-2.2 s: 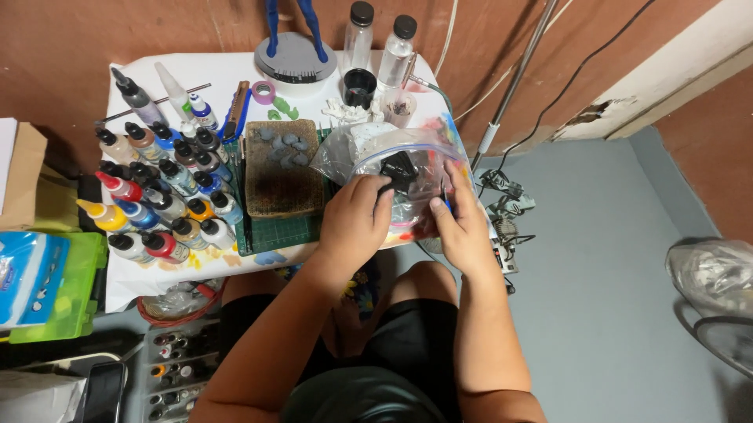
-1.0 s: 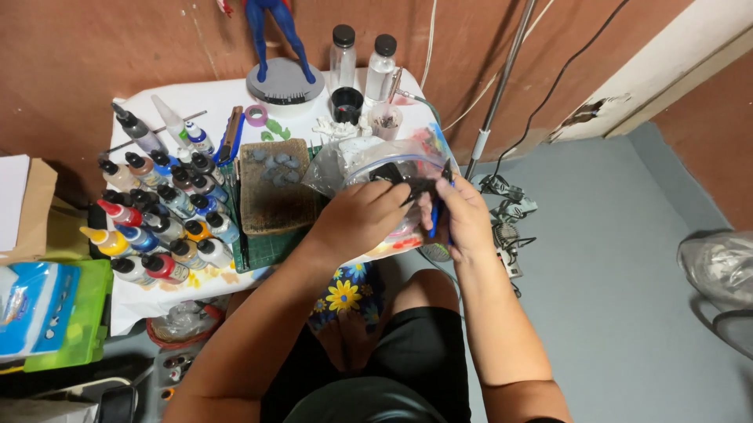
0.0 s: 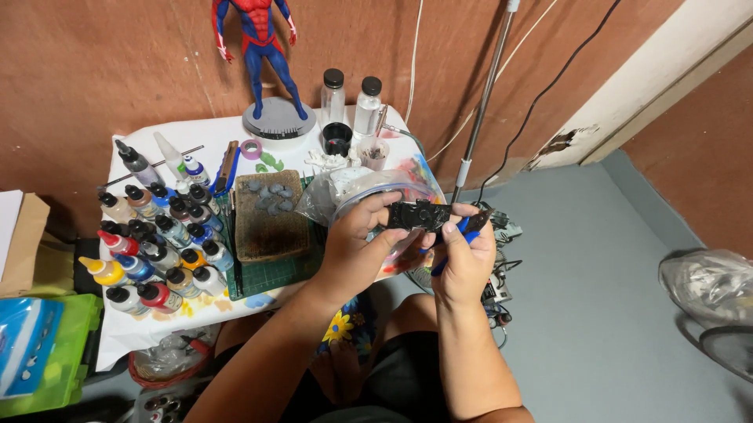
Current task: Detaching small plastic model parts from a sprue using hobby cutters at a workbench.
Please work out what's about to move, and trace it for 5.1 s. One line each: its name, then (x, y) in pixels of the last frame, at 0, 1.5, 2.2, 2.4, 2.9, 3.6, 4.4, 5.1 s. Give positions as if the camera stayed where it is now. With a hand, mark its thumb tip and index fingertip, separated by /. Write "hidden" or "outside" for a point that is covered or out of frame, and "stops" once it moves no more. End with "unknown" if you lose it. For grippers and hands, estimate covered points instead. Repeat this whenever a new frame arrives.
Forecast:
blue-handled hobby cutters: (471, 228) (446, 226) (435, 236) (434, 234) (430, 240) (435, 237) (427, 236) (415, 245)
flat black rectangular model part: (418, 216) (399, 230) (403, 236) (403, 236) (408, 236) (393, 238) (372, 219) (385, 229)
left hand: (405, 232)/(401, 194) (388, 223)/(398, 196) (395, 230)/(404, 210) (395, 230)/(403, 211) (397, 229)/(406, 211) (391, 236)/(401, 216) (364, 227)/(361, 203) (367, 233)/(376, 212)
right hand: (442, 226)/(455, 209) (439, 238)/(441, 221) (431, 238)/(435, 211) (431, 237)/(435, 211) (424, 245)/(423, 224) (426, 238)/(430, 213) (422, 239)/(424, 211) (404, 231)/(409, 215)

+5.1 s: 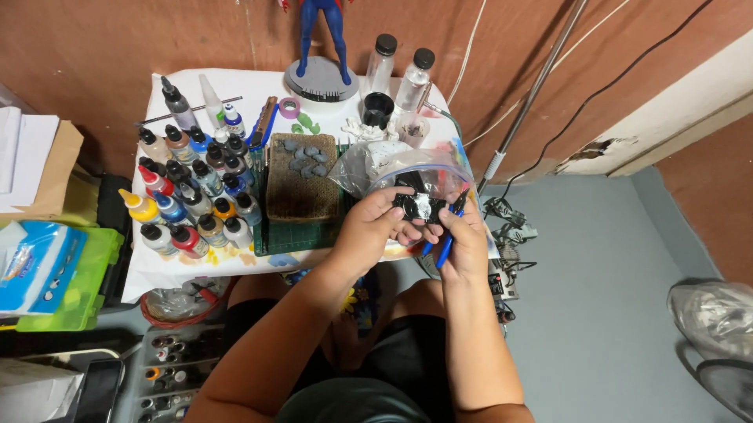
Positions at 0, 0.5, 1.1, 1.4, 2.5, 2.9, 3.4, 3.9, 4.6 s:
blue-handled hobby cutters: (448, 229) (479, 228) (456, 234) (439, 242) (399, 322) (379, 331) (380, 326) (475, 252) (481, 185)
flat black rectangular model part: (420, 208) (451, 214) (427, 219) (412, 223) (320, 204) (313, 204) stops
black model part with supports: hidden hidden hidden hidden (412, 192) (412, 192) (423, 193) (427, 190) (458, 172)
left hand: (401, 209)/(414, 189) (433, 218)/(431, 214) (416, 225)/(413, 218) (404, 223)/(398, 212) (312, 211)/(307, 190) (383, 229)/(392, 231) (406, 204)/(404, 205) (417, 197)/(421, 179) (396, 188)/(398, 171)
right hand: (439, 213)/(447, 197) (458, 219)/(474, 214) (439, 225)/(454, 225) (420, 225)/(434, 224) (397, 316)/(385, 295) (372, 321)/(362, 308) (373, 317)/(364, 306) (445, 257)/(456, 249) (460, 179)/(477, 166)

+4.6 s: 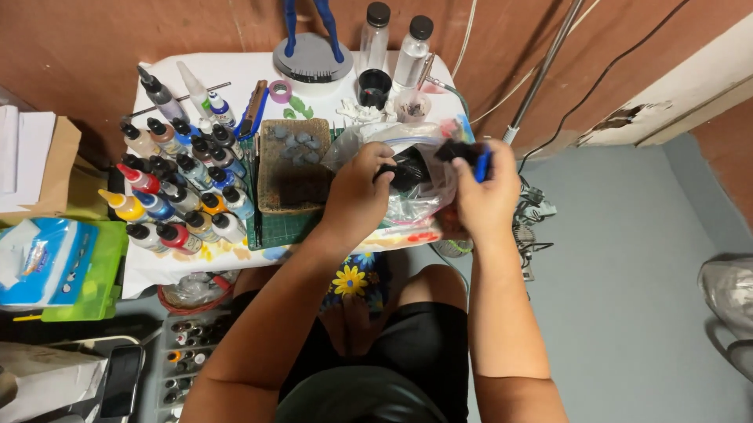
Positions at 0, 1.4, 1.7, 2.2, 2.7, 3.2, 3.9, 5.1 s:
blue-handled hobby cutters: (482, 165) (461, 187) (446, 195) (439, 193) (438, 192) (437, 204) (457, 188) (436, 183)
black model part with supports: (456, 152) (418, 168) (409, 167) stops
clear zip bag: (402, 173) (394, 157) stops
left hand: (389, 172)/(389, 154) (405, 159)/(413, 147) (402, 156)/(410, 142) (403, 155)/(410, 142) (406, 158)/(410, 144) (400, 155)/(411, 142) stops
right hand: (459, 159)/(478, 144) (452, 195)/(447, 183) (439, 203)/(438, 186) (428, 202)/(429, 184) (433, 201)/(430, 184) (432, 193)/(425, 192) (450, 193)/(446, 185) (433, 190)/(427, 171)

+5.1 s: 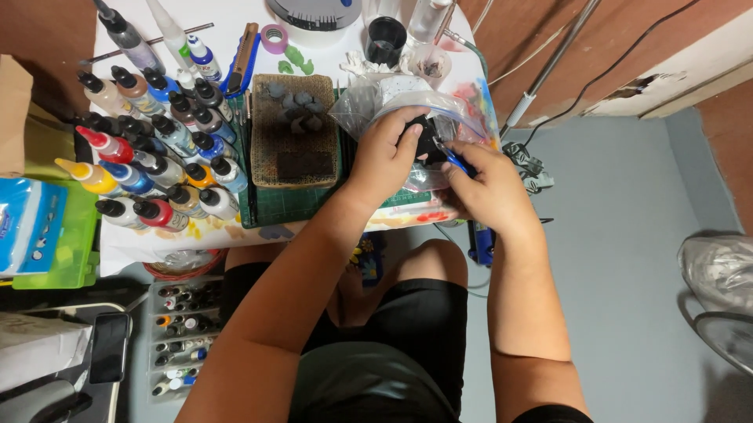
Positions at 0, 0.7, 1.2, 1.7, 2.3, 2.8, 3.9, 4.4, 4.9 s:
blue-handled hobby cutters: (455, 160) (465, 160) (456, 161) (453, 155) (450, 159) (482, 154) (451, 165) (457, 182) (482, 197)
black model part with supports: (425, 140) (420, 137) (424, 142) (422, 144) (426, 145) (425, 144) (432, 144) (432, 152) (432, 169)
clear zip bag: (411, 126) (411, 126) (411, 126) (411, 126) (411, 126) (411, 126) (411, 126) (416, 138) (420, 160)
left hand: (413, 125)/(426, 109) (410, 123)/(420, 110) (412, 124)/(426, 113) (416, 127)/(431, 118) (420, 129)/(432, 119) (415, 128)/(428, 114) (417, 131)/(434, 120) (410, 155)/(419, 142) (413, 161)/(413, 144)
right hand: (451, 168)/(446, 146) (453, 160)/(458, 138) (443, 155)/(463, 128) (443, 153)/(460, 130) (440, 161)/(445, 147) (475, 156)/(480, 141) (459, 154)/(445, 156) (450, 191)/(443, 176) (476, 199)/(469, 178)

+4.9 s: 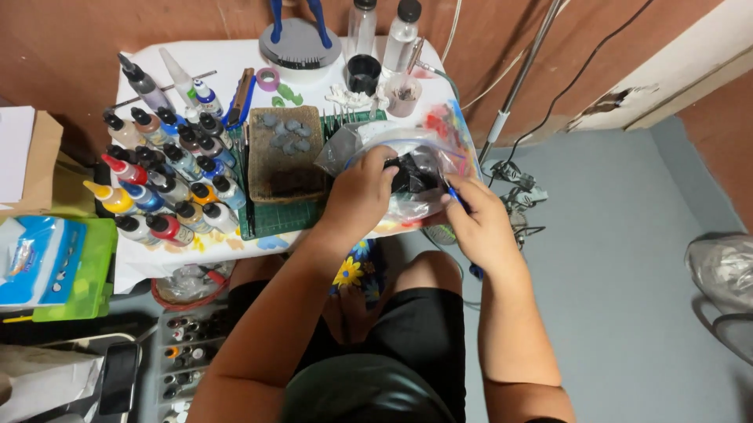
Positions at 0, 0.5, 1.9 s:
blue-handled hobby cutters: (454, 194) (431, 192) (428, 190)
right hand: (449, 196)/(441, 179) (424, 195)/(421, 174) (423, 196)/(419, 181)

